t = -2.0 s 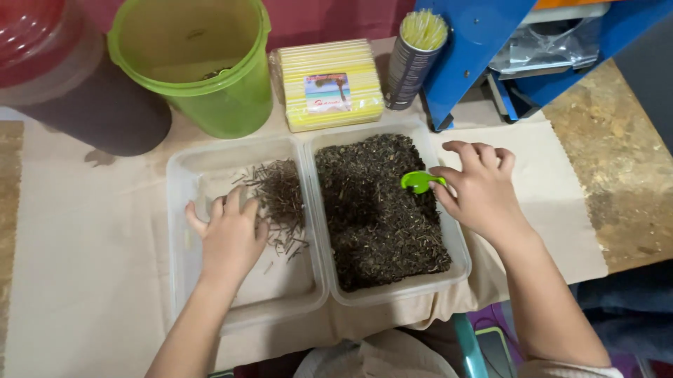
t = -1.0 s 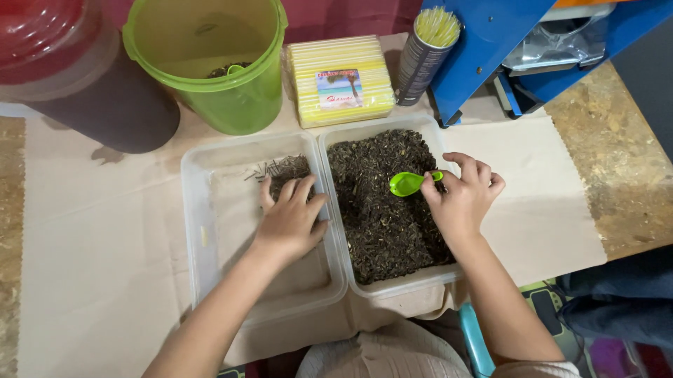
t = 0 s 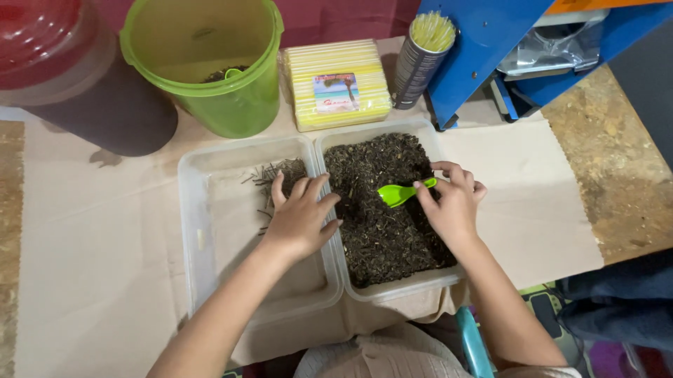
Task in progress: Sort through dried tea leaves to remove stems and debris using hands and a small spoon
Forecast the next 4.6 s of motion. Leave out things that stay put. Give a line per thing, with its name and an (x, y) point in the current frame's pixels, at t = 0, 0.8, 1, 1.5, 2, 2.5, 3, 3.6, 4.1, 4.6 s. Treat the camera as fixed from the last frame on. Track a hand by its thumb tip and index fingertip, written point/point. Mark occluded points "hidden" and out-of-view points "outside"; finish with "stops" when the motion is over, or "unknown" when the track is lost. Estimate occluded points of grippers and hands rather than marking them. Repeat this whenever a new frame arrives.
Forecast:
small green plastic spoon: (402, 193) (392, 204) (394, 204) (396, 204) (394, 203) (385, 203) (384, 205) (381, 201) (379, 203) (392, 192)
left hand: (337, 224)/(334, 200) (354, 222)/(368, 215) (359, 225)/(368, 218) (368, 224)/(365, 220) (347, 221)/(340, 223) (344, 227)/(350, 215) (350, 224)/(352, 220) (297, 221)/(298, 210) (347, 231)/(356, 221) (304, 213)/(300, 213)
right hand: (419, 186)/(424, 191) (414, 178)/(407, 183) (417, 178)/(410, 183) (420, 179)/(412, 184) (422, 178)/(412, 183) (410, 177)/(402, 181) (409, 178)/(399, 183) (407, 176)/(399, 180) (402, 175)/(394, 183) (409, 197)/(404, 189)

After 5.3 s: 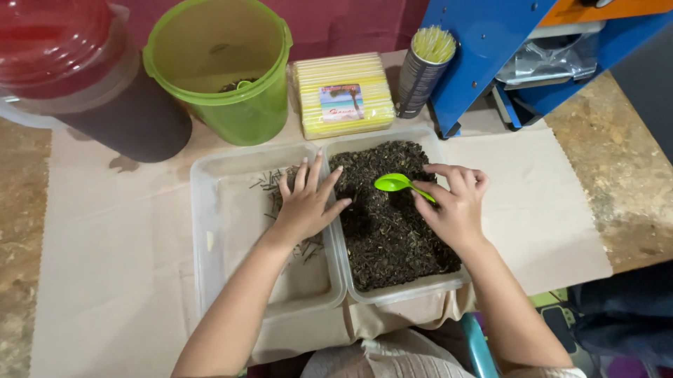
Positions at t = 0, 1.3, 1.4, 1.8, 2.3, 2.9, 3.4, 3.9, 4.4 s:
small green plastic spoon: (399, 183) (406, 191) (406, 193) (388, 207) (385, 205) (394, 198) (389, 199) (398, 186) (405, 188)
left hand: (349, 200)/(339, 169) (346, 200)/(341, 173) (350, 199)/(346, 174) (361, 204)/(354, 204) (358, 210)/(346, 214) (334, 210)/(323, 209) (365, 209)/(348, 213) (339, 212)/(337, 211) (351, 205)/(341, 179)
right hand: (416, 190)/(416, 188) (430, 190)/(428, 191) (430, 190)/(427, 191) (406, 202)/(403, 200) (407, 200)/(403, 200) (419, 192)/(414, 192) (416, 193)/(410, 191) (416, 195)/(413, 185) (424, 195)/(424, 188)

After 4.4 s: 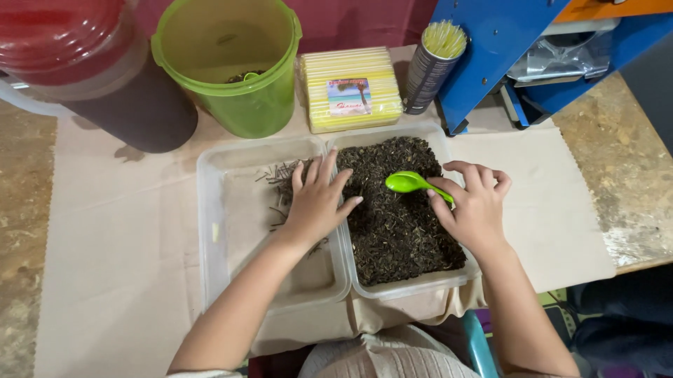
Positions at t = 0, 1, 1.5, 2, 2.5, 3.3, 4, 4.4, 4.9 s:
small green plastic spoon: (412, 183) (414, 204) (404, 199) (390, 195) (397, 170) (414, 174) (416, 178) (412, 184) (409, 188)
left hand: (358, 199)/(348, 172) (358, 201)/(351, 175) (362, 208)/(367, 191) (364, 211)/(362, 206) (360, 206)/(357, 208) (358, 203)/(357, 203) (354, 188)/(346, 166) (355, 195)/(351, 177) (355, 196)/(355, 180)
right hand: (432, 190)/(432, 183) (432, 201)/(438, 203) (430, 193)/(430, 195) (414, 181)/(410, 184) (416, 176)/(411, 170) (425, 174)/(423, 170) (428, 179)/(428, 172) (427, 179)/(427, 179) (422, 184)/(426, 185)

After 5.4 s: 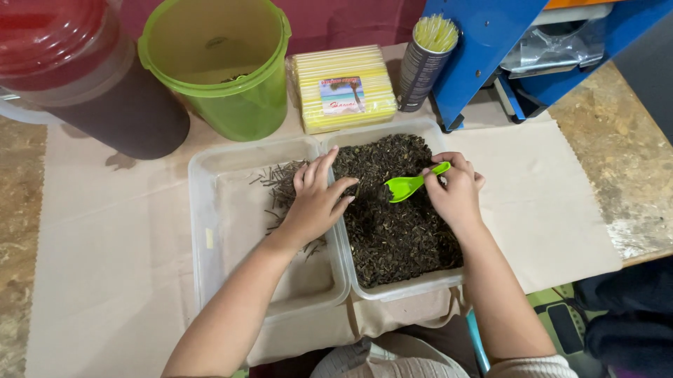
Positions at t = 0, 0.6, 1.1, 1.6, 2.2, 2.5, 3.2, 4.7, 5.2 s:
small green plastic spoon: (410, 185) (392, 196) (391, 195) (391, 195) (391, 191) (391, 190) (392, 187) (392, 198) (394, 198)
left hand: (350, 195)/(354, 182) (360, 210)/(363, 197) (359, 207)/(361, 204) (360, 206)/(359, 206) (357, 201)/(353, 204) (359, 199)/(357, 202) (306, 181)/(302, 171) (362, 212)/(362, 214) (367, 215)/(367, 212)
right hand: (426, 174)/(426, 177) (407, 181)/(404, 186) (408, 179)/(404, 183) (408, 179)/(403, 183) (410, 177)/(403, 180) (407, 180)/(401, 180) (412, 176)/(403, 176) stops

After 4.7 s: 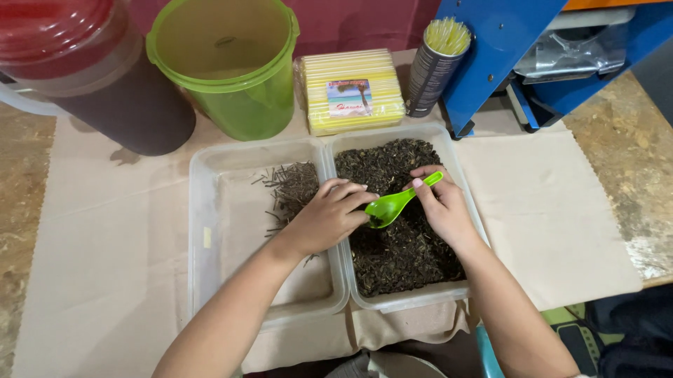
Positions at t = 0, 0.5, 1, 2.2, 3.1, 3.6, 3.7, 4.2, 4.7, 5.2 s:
small green plastic spoon: (395, 205) (398, 205) (402, 202) (402, 197) (411, 180) (406, 195) (400, 209) (413, 207) (408, 230) (386, 270)
left hand: (363, 218)/(363, 219) (368, 221)/(369, 218) (293, 185)/(297, 177) (373, 220)/(371, 218) (312, 175)/(316, 170) (342, 189)/(343, 185) (343, 190)/(343, 186) (344, 190)/(344, 192) stops
right hand: (416, 180)/(408, 187) (419, 178)/(408, 184) (416, 181)/(413, 184) (436, 172)/(419, 172) (413, 185)/(412, 174) (421, 182)/(419, 183) (410, 191)/(414, 193) (401, 191)/(419, 195) (408, 191)/(405, 204) (393, 269)/(402, 264)

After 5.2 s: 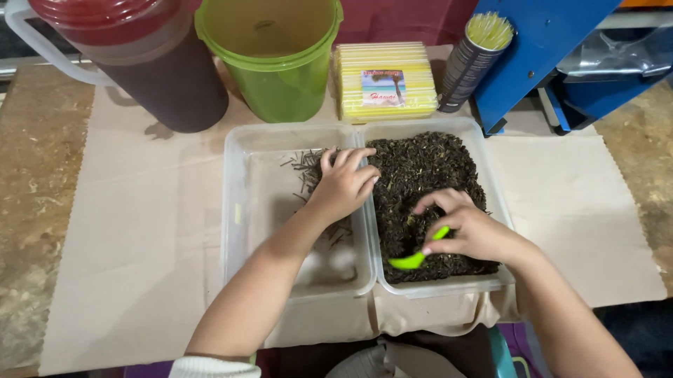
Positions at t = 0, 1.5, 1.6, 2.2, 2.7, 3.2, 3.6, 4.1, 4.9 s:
small green plastic spoon: (414, 255) (464, 185) (456, 181) (422, 137) (440, 135) (446, 142) stops
left hand: (374, 176)/(374, 177) (372, 174)/(369, 153) stops
right hand: (422, 254)/(431, 251) (483, 210)/(472, 205) (475, 202)/(466, 199) (442, 140)/(443, 137) (459, 133)/(462, 129) (466, 130)/(464, 128) (459, 134)/(457, 130) (466, 131)/(466, 130) (468, 129)/(469, 128)

